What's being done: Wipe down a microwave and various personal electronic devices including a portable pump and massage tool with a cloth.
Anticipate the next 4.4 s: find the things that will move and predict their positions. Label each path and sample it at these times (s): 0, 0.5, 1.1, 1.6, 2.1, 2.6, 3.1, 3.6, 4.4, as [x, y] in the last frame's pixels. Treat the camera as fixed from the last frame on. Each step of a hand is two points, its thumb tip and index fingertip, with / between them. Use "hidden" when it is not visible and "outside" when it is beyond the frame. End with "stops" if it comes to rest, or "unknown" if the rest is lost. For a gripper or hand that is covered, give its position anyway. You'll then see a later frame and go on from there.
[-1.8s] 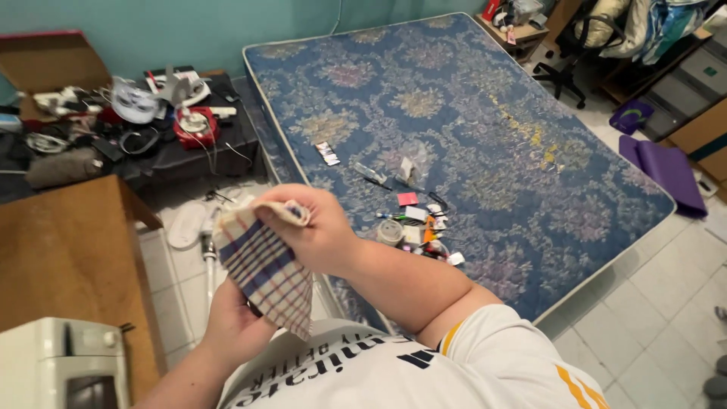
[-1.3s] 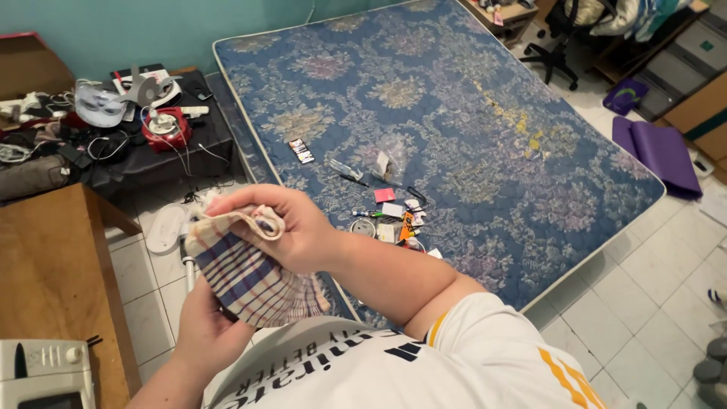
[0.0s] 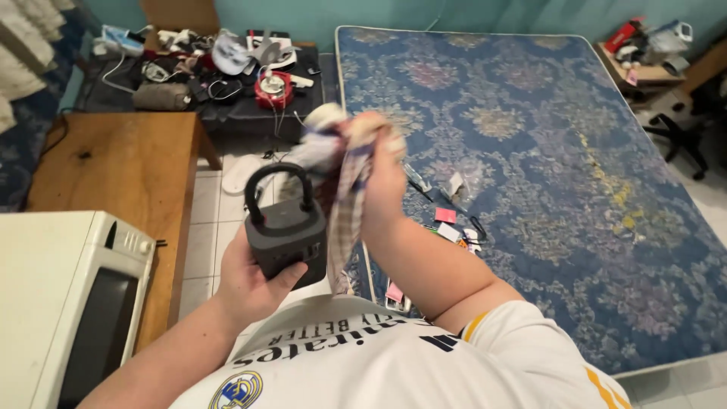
checkered cloth: [344, 176] [340, 183] [291, 222] [350, 194] [371, 179] [284, 238] [265, 245] [262, 239] [288, 228]
black portable air pump: [286, 236] [273, 231] [268, 207] [285, 209] [287, 219] [255, 184] [225, 185] [229, 178] [271, 218]
left hand: [305, 266]/[289, 220] [290, 255]/[275, 211] [310, 247]/[282, 200] [302, 242]/[269, 203] [306, 242]/[270, 202] [284, 220]/[250, 179] [239, 220]/[272, 200] [194, 196]/[265, 168] [300, 253]/[290, 203]
right hand: [387, 133]/[355, 127] [392, 129]/[347, 133] [278, 216]/[271, 180] [403, 140]/[387, 150] [414, 120]/[385, 126] [281, 210]/[303, 148] [260, 285]/[260, 251] [253, 234]/[242, 146] [283, 208]/[297, 183]

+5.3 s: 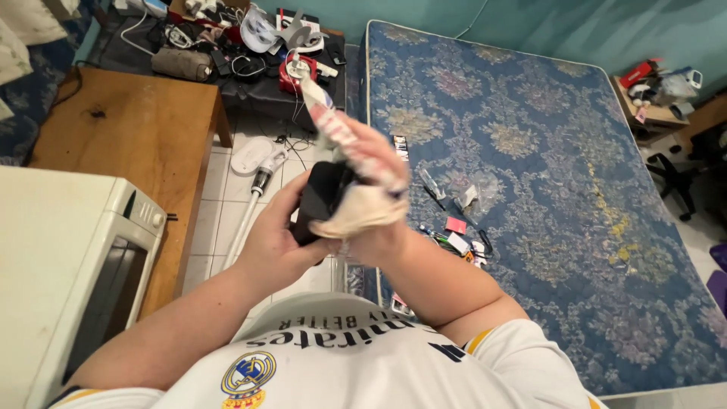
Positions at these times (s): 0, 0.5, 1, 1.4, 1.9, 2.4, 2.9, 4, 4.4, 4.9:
checkered cloth: [358, 187] [306, 182] [242, 188] [294, 177] [350, 179] [319, 163] [311, 178] [346, 166] [381, 179] [394, 222]
black portable air pump: [321, 199] [284, 233] [246, 251] [271, 220] [268, 220] [261, 190] [262, 177] [280, 220] [341, 200] [419, 259]
left hand: [340, 248]/[322, 174] [294, 250]/[305, 221] [273, 239]/[286, 211] [270, 243]/[295, 203] [251, 241]/[290, 200] [265, 242]/[264, 150] [272, 228]/[254, 133] [260, 213]/[311, 207] [332, 200]/[353, 201] [415, 236]/[405, 237]
right hand: [320, 211]/[358, 144] [296, 162]/[308, 164] [225, 202]/[231, 181] [303, 134]/[300, 135] [414, 109]/[395, 94] [401, 111]/[382, 110] [318, 152]/[343, 128] [356, 155]/[376, 144] [366, 186]/[395, 171] [407, 261]/[410, 250]

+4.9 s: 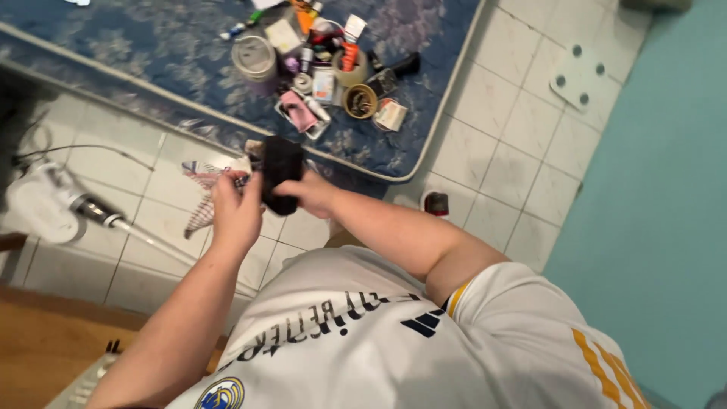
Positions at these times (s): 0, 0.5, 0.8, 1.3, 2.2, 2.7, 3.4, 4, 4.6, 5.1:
checkered cloth: [216, 187] [333, 155] [337, 154] [336, 167] [55, 391] outside outside outside outside outside
black portable air pump: [282, 174] [395, 145] [403, 124] [403, 130] hidden hidden hidden hidden hidden hidden
left hand: [249, 173]/[245, 174] [334, 173]/[321, 169] [338, 179]/[328, 177] [325, 181]/[319, 176] [48, 407]/outside outside outside outside outside outside
right hand: [277, 190]/[266, 168] [386, 147]/[407, 152] [398, 133]/[408, 129] [412, 135]/[430, 132] [73, 371]/[28, 383] outside outside outside outside outside

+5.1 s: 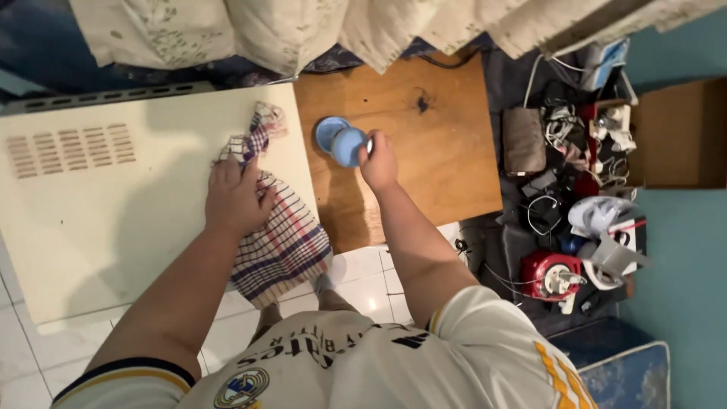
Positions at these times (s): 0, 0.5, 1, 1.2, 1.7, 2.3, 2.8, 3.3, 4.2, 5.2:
checkered cloth: [276, 222] [277, 224] [287, 215] [290, 210] [289, 210] [286, 221] [300, 199] outside outside outside
blue bell-shaped massage tool: [350, 147] [357, 152] [357, 174] [358, 188] [342, 185] [386, 207] [393, 318] outside outside outside
round blue plastic dish: [329, 133] [329, 133] [329, 133] [345, 122] [346, 125] [409, 150] [444, 306] outside outside outside
left hand: [273, 192]/[256, 161] [268, 194]/[252, 164] [277, 185]/[262, 153] [282, 181]/[265, 150] [280, 183]/[266, 153] [272, 183]/[267, 152] [291, 160]/[287, 151] outside outside outside
right hand: [364, 148]/[370, 136] [375, 148]/[385, 139] [345, 149]/[348, 140] [344, 165]/[342, 137] [339, 151]/[345, 141] [392, 181]/[402, 176] [413, 302]/[429, 298] outside outside outside

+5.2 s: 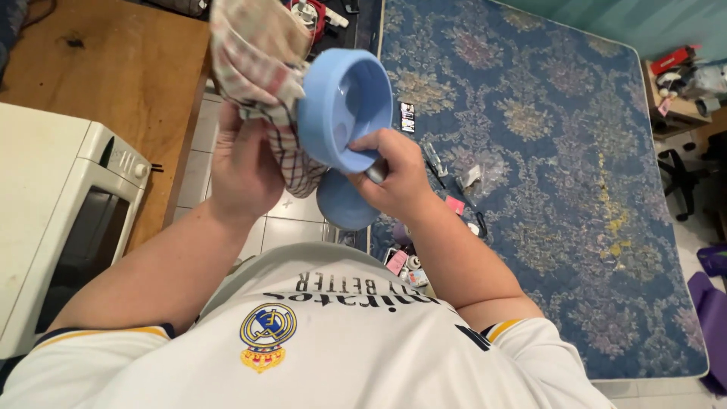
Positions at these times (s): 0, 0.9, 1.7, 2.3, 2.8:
checkered cloth: [264, 80] [307, 206] [366, 212] [321, 146] [359, 64]
blue bell-shaped massage tool: [346, 199] [358, 203] [408, 160] [379, 141] [385, 97]
round blue plastic dish: [345, 110] [329, 124] [334, 128] [297, 78] [341, 119]
left hand: [258, 115]/[259, 89] [306, 141]/[308, 103] [311, 134]/[343, 123] [278, 83]/[308, 81] [317, 105]/[337, 92]
right hand: [347, 168]/[357, 147] [345, 178]/[349, 143] [458, 136]/[459, 138] [400, 109]/[424, 97] [375, 92]/[397, 83]

